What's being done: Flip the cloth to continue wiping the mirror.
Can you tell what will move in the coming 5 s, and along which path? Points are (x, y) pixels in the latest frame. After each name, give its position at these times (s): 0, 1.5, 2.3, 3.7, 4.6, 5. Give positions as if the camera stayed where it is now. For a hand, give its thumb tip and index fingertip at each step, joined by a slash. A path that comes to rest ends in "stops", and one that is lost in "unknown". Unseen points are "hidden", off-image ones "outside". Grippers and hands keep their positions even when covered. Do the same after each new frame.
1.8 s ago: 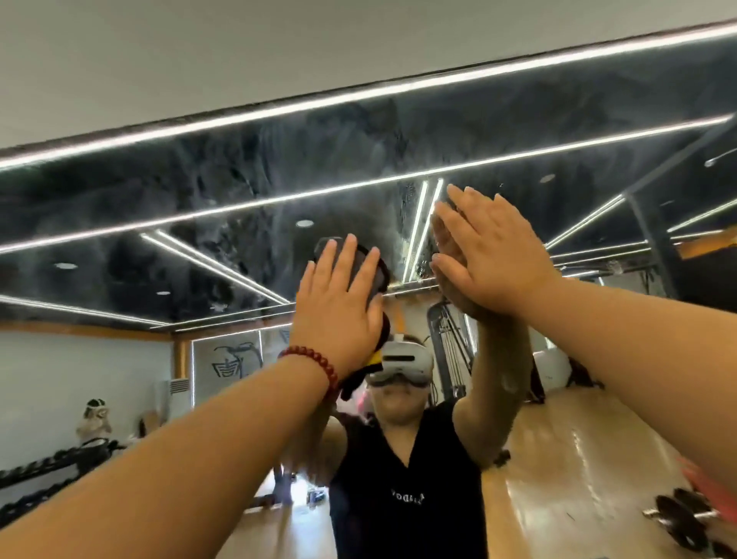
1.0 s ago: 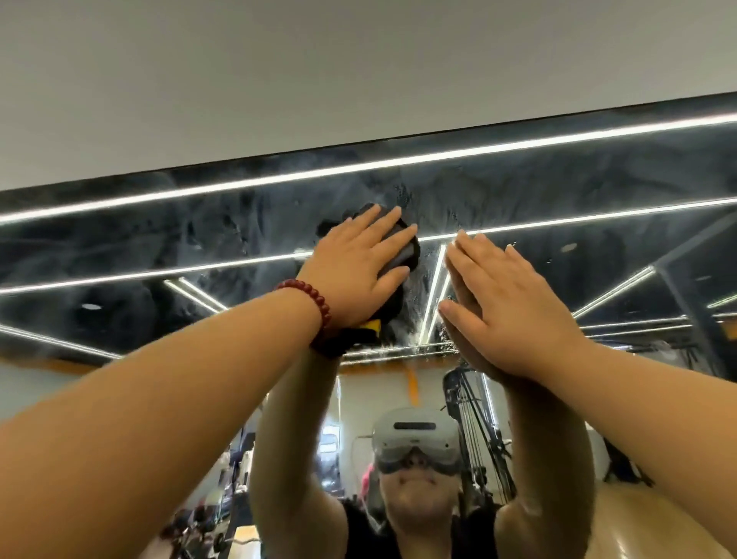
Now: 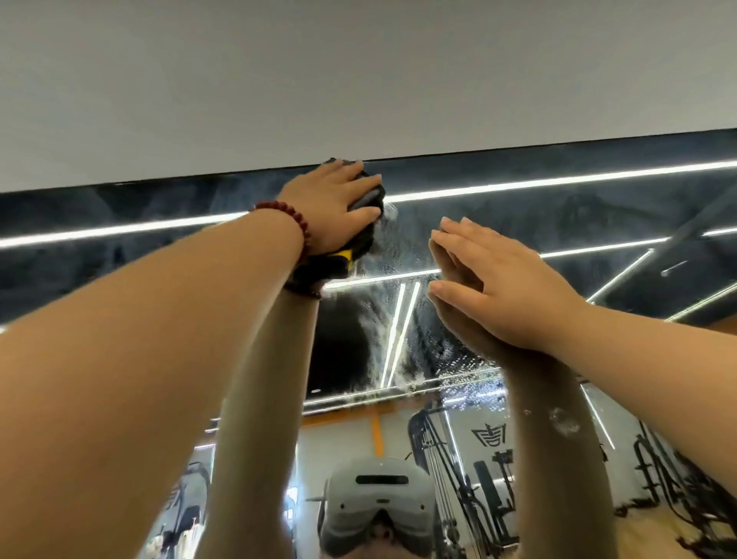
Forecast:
gray and yellow cleaning cloth: (351, 217) (428, 213) (410, 227) (428, 271) (435, 296) (376, 301)
left hand: (376, 206)/(378, 171) (462, 192)/(454, 165) (437, 203)/(427, 172) (465, 243)/(459, 204) (471, 279)/(455, 234) (410, 277)/(392, 234)
right hand: (428, 280)/(427, 222) (514, 289)/(509, 207) (512, 287)/(514, 209) (548, 329)/(520, 249) (567, 386)/(555, 290) (577, 393)/(564, 290)

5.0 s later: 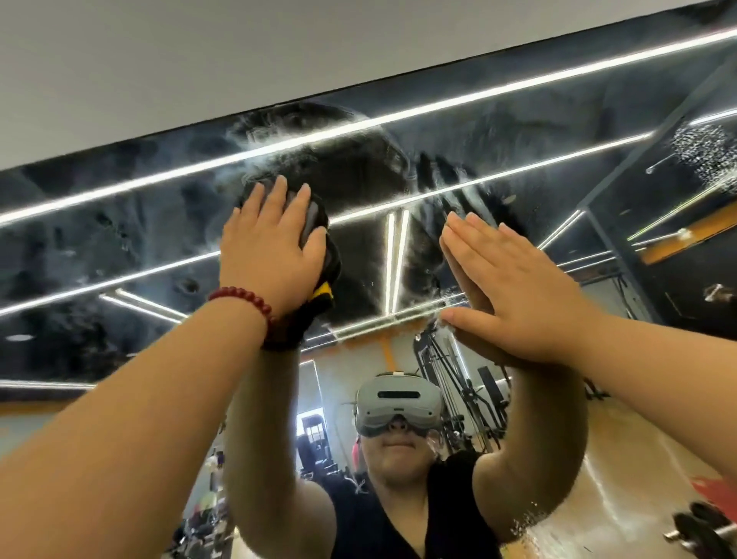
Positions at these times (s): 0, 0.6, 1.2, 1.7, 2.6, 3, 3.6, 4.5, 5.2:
gray and yellow cleaning cloth: (293, 248) (400, 332) (438, 378) (390, 347) (446, 394) (446, 412) (415, 464) (420, 545) outside
left hand: (317, 223)/(301, 182) (437, 347)/(420, 290) (467, 402)/(457, 337) (429, 338)/(404, 286) (476, 430)/(467, 367) (482, 444)/(468, 380) (450, 486)/(434, 409) outside/(437, 479) outside/(431, 499)
right hand: (442, 308)/(445, 220) (458, 357)/(459, 274) (489, 406)/(477, 314) (503, 410)/(485, 321) (512, 423)/(491, 331) (516, 440)/(497, 344) (529, 498)/(513, 386) (525, 522)/(525, 412) (528, 547)/(528, 428)

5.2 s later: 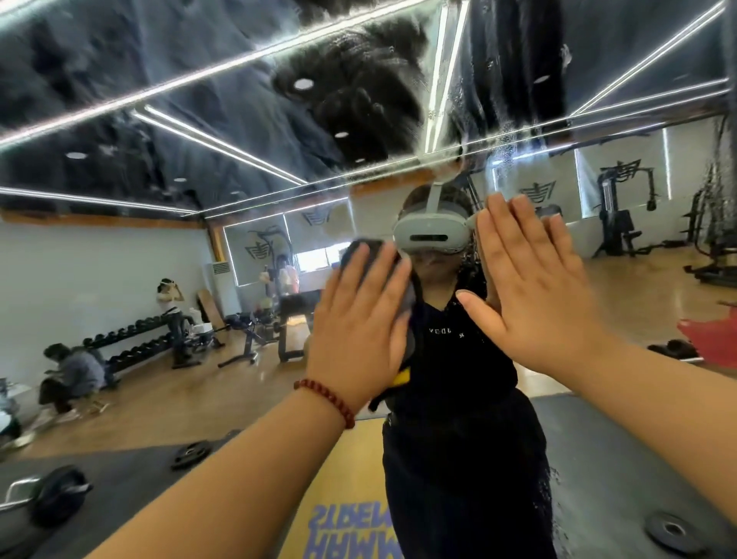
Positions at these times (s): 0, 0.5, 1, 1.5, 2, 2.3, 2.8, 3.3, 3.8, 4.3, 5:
gray and yellow cleaning cloth: (378, 302) (386, 202) (345, 145) (396, 74) (414, 97) (488, 229) (500, 248) (480, 295) (446, 343) (444, 397) (428, 374)
left hand: (403, 307)/(398, 254) (422, 196)/(401, 144) (368, 126)/(359, 87) (430, 75)/(428, 18) (451, 95)/(443, 36) (500, 262)/(518, 207) (513, 276)/(533, 221) (511, 313)/(514, 256) (477, 344)/(457, 290) (479, 412)/(463, 358) (463, 374)/(432, 326)
right hand: (463, 285)/(489, 205) (464, 231)/(476, 156) (465, 188)/(481, 116) (525, 185)/(527, 118) (532, 194)/(549, 119) (554, 223)/(554, 154) (567, 240)/(561, 174) (554, 265)/(562, 196) (519, 297)/(552, 230) (494, 345)/(525, 284) (507, 410)/(518, 349)

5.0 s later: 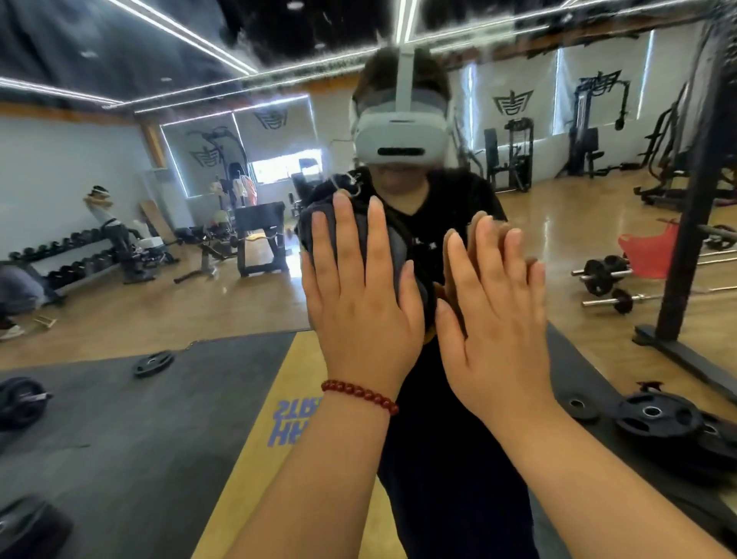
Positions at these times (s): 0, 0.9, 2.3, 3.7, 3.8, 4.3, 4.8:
gray and yellow cleaning cloth: (359, 259) (402, 379) (420, 399) (413, 430) (406, 432) (410, 381) (392, 393)
left hand: (400, 259)/(366, 201) (443, 390)/(421, 340) (452, 415)/(453, 371) (446, 455)/(431, 413) (439, 472)/(427, 423) (354, 439)/(362, 397) (357, 438)/(358, 393)
right hand: (444, 296)/(464, 227) (472, 394)/(485, 329) (470, 413)/(492, 357) (456, 474)/(453, 428) (447, 477)/(440, 430) (400, 409)/(445, 374) (379, 412)/(392, 375)

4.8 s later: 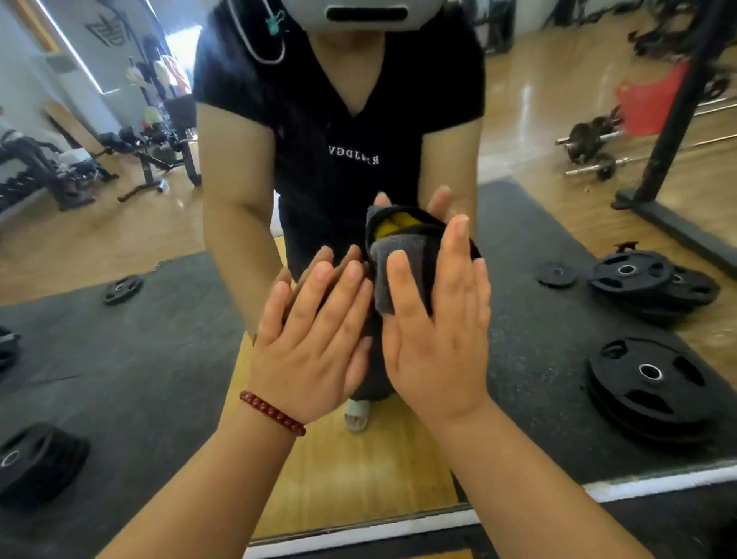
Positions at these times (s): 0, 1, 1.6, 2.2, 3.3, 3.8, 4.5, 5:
gray and yellow cleaning cloth: (415, 259) (539, 336) (459, 349) (458, 364) (456, 456) (467, 462) (461, 472) (482, 482)
left hand: (366, 325)/(364, 267) (403, 358)/(408, 316) (401, 383)/(403, 350) (385, 420)/(385, 385) (404, 460)/(400, 437) (406, 464)/(404, 449) (409, 475)/(410, 462) (420, 479)/(413, 468)
right hand: (394, 288)/(417, 230) (525, 341)/(591, 320) (432, 356)/(450, 316) (436, 369)/(447, 332) (437, 455)/(445, 438) (450, 460)/(473, 448) (447, 473)/(470, 459) (471, 483)/(501, 482)

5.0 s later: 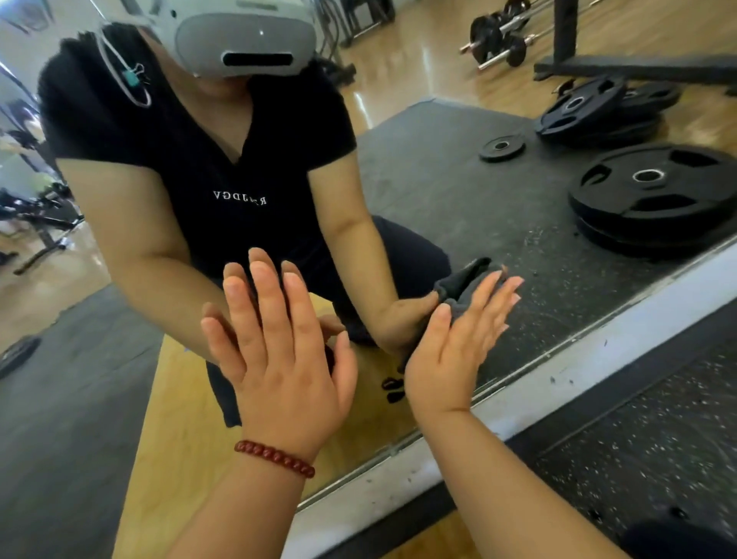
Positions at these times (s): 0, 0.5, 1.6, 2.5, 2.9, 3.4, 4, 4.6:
gray and yellow cleaning cloth: (465, 294) (489, 239) outside hidden hidden hidden hidden hidden
left hand: (336, 324)/(280, 264) (351, 321)/(297, 258) (309, 88)/outside outside unknown
right hand: (447, 304)/(500, 276) (470, 252)/(526, 217) outside unknown

